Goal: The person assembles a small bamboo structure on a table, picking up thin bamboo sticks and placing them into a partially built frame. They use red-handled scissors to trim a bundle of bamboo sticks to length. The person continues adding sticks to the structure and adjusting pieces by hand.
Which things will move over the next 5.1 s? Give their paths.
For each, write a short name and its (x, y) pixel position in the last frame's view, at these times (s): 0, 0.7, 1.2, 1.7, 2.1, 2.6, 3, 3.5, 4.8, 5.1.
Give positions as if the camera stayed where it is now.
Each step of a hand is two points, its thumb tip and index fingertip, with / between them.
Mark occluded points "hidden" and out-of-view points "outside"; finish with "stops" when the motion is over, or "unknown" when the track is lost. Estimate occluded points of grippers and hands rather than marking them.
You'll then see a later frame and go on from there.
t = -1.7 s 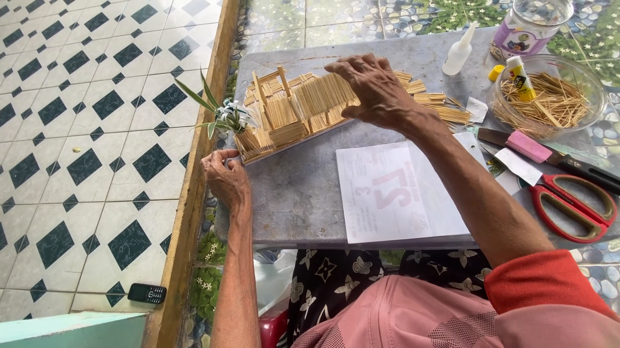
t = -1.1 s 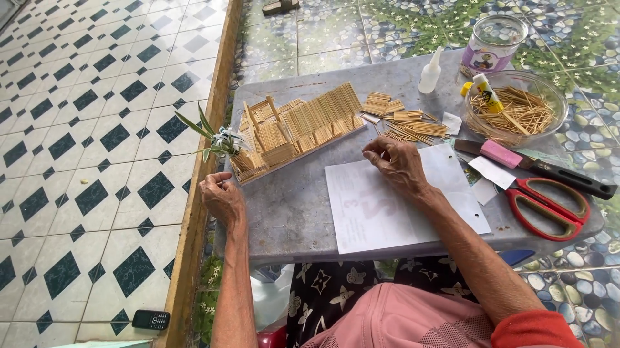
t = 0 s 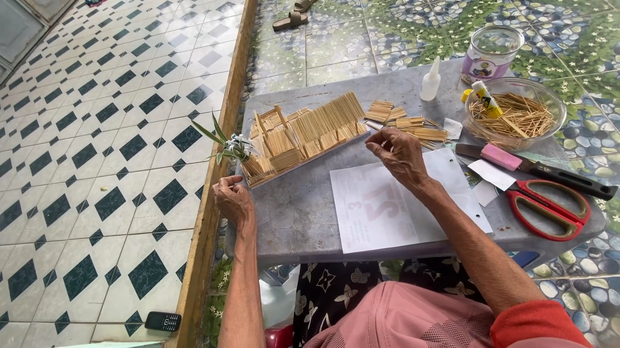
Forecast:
right hand: (367, 144)/(368, 143) (368, 100)/(375, 96) (333, 157)/(330, 140) (327, 152)/(325, 127) (324, 149)/(322, 128) (325, 149)/(321, 131) (326, 148)/(322, 129) (348, 161)/(348, 158) (360, 167)/(357, 166) (361, 168)/(357, 167)

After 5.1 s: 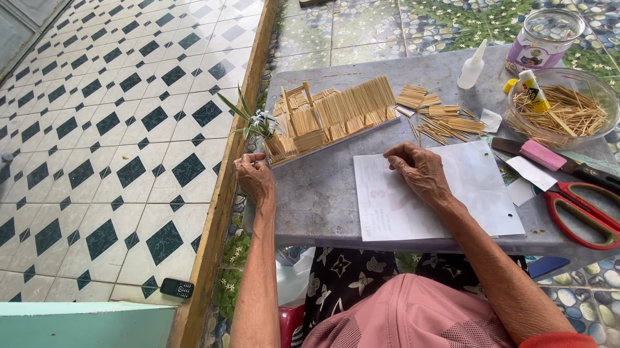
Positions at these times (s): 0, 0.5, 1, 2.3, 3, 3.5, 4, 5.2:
small flat panel of bamboo sticks: (467, 125) (467, 125) (467, 125) (467, 125) (467, 125) (467, 125) (465, 120) (328, 138)
right hand: (389, 156)/(386, 154) (389, 156)/(386, 153) (390, 156)/(386, 154) (440, 99)/(438, 94) (452, 116)/(450, 111) (459, 116)/(454, 110) (465, 131)/(468, 125) (350, 139)/(352, 135)

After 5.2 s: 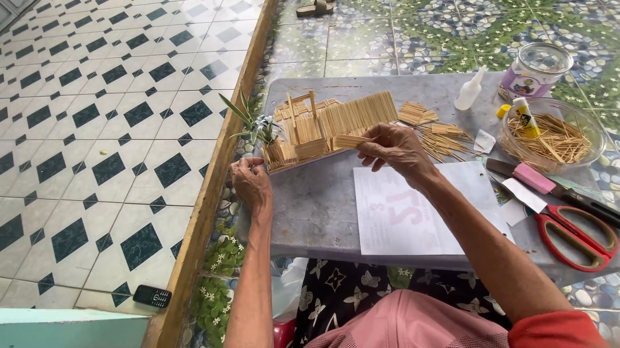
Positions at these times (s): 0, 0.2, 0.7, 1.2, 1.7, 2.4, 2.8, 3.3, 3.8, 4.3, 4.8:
small flat panel of bamboo sticks: (351, 142) (330, 133) (312, 129) (307, 130) (315, 135) (435, 188) (436, 171) (442, 170) (439, 166) (430, 164) (415, 160)
red-handled scissors: (552, 218) (552, 218) (552, 218) (552, 218) (552, 218) (552, 218) (552, 218) (552, 218) (554, 219) (547, 218) (487, 226)
left hand: (255, 172)/(260, 166) (255, 171)/(261, 166) (256, 171)/(261, 166) (255, 170)/(261, 165) (255, 169)/(259, 165) (407, 189)/(402, 180) (410, 173)/(406, 171) (415, 170)/(409, 170) (415, 170)/(406, 167) (409, 170)/(404, 165) (402, 173)/(401, 166)
right hand: (360, 146)/(361, 142) (341, 130)/(343, 128) (326, 126)/(331, 122) (322, 126)/(328, 122) (328, 134)/(334, 131) (421, 183)/(416, 181) (553, 183)/(545, 176) (557, 191)/(564, 184) (563, 219)/(575, 208) (569, 243)/(565, 226) (483, 263)/(504, 234)

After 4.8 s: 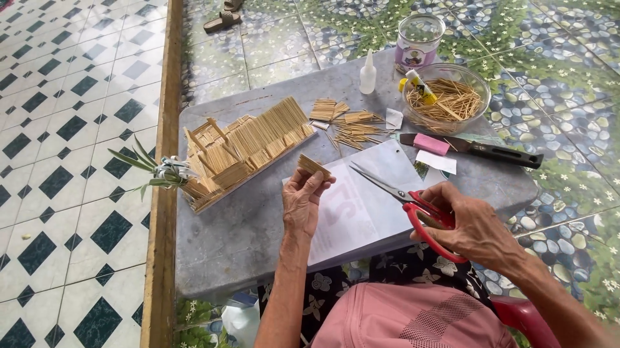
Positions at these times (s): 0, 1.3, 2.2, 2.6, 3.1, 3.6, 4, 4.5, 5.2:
small flat panel of bamboo sticks: (314, 167) (326, 186) (331, 190) (332, 190) (335, 191) (338, 192) (339, 193) (317, 189) (344, 204)
red-handled scissors: (411, 202) (392, 218) (390, 219) (388, 219) (390, 220) (391, 220) (392, 221) (393, 218) (398, 199)
left hand: (322, 175)/(320, 167) (338, 192)/(328, 182) (341, 199)/(333, 184) (342, 200)/(333, 185) (343, 202)/(335, 187) (348, 199)/(339, 187) (347, 200)/(340, 189) (319, 195)/(311, 187) (353, 211)/(344, 209)
right hand: (414, 240)/(425, 205) (395, 250)/(404, 214) (393, 257)/(400, 216) (390, 262)/(397, 218) (396, 242)/(400, 218) (394, 240)/(403, 220) (395, 240)/(406, 220) (396, 257)/(401, 215) (365, 220)/(367, 210)

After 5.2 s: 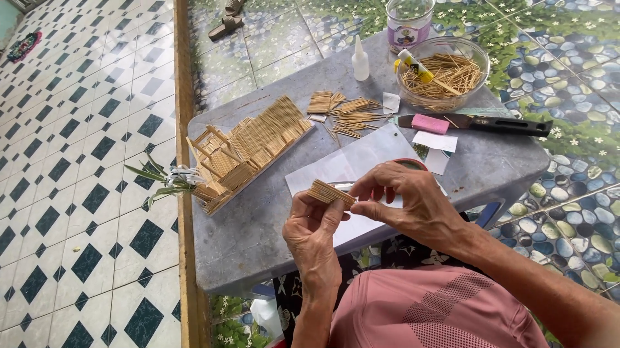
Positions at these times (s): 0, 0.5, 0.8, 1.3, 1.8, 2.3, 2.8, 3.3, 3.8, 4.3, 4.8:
small flat panel of bamboo sticks: (331, 194) (338, 199) (337, 199) (336, 202) (337, 202) (312, 212) (313, 217) (298, 206) (249, 213) (225, 223) (236, 221)
red-handled scissors: (386, 182) (386, 182) (386, 182) (386, 182) (386, 182) (386, 182) (386, 182) (370, 189) (368, 179) (361, 200) (359, 204)
left hand: (341, 200)/(333, 199) (350, 207)/(341, 200) (350, 209)/(340, 198) (352, 211)/(341, 203) (348, 212)/(344, 199) (332, 224)/(317, 204) (332, 229)/(318, 209) (312, 217)/(303, 201) (265, 223)/(258, 207) (243, 227)/(231, 214) (255, 226)/(242, 210)
right hand: (352, 208)/(355, 198) (357, 205)/(362, 207) (357, 206)/(360, 212) (359, 207)/(363, 216) (361, 211)/(360, 215) (334, 221)/(344, 231) (336, 225)/(344, 229) (392, 201)/(386, 176) (388, 201)/(381, 183) (369, 236)/(368, 187) (364, 237)/(365, 191)

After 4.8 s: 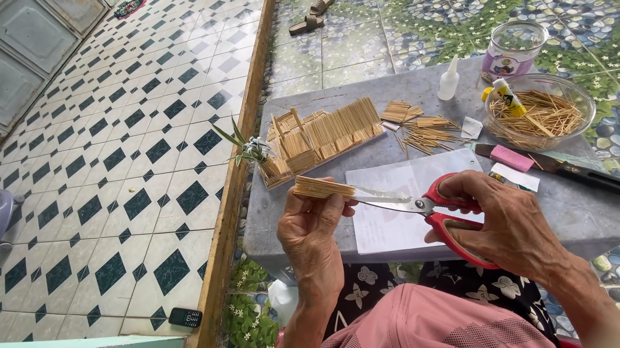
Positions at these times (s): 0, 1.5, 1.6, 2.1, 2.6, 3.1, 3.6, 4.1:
small flat panel of bamboo sticks: (324, 189) (343, 188) (343, 189) (345, 189) (331, 182) (341, 188) (391, 205) (394, 206)
red-handled scissors: (433, 208) (426, 213) (425, 214) (427, 214) (417, 209) (422, 194) (433, 190) (433, 190)
left hand: (340, 198)/(330, 181) (350, 197)/(346, 178) (350, 197)/(344, 177) (351, 198)/(345, 176) (337, 189)/(330, 176) (350, 196)/(341, 180) (407, 214)/(400, 200) (409, 215)/(403, 197)
right hand: (428, 241)/(443, 197) (426, 235)/(438, 207) (423, 241)/(437, 208) (423, 244)/(441, 211) (422, 242)/(423, 203) (427, 208)/(434, 190) (410, 216)/(417, 216) (417, 219)/(421, 225)

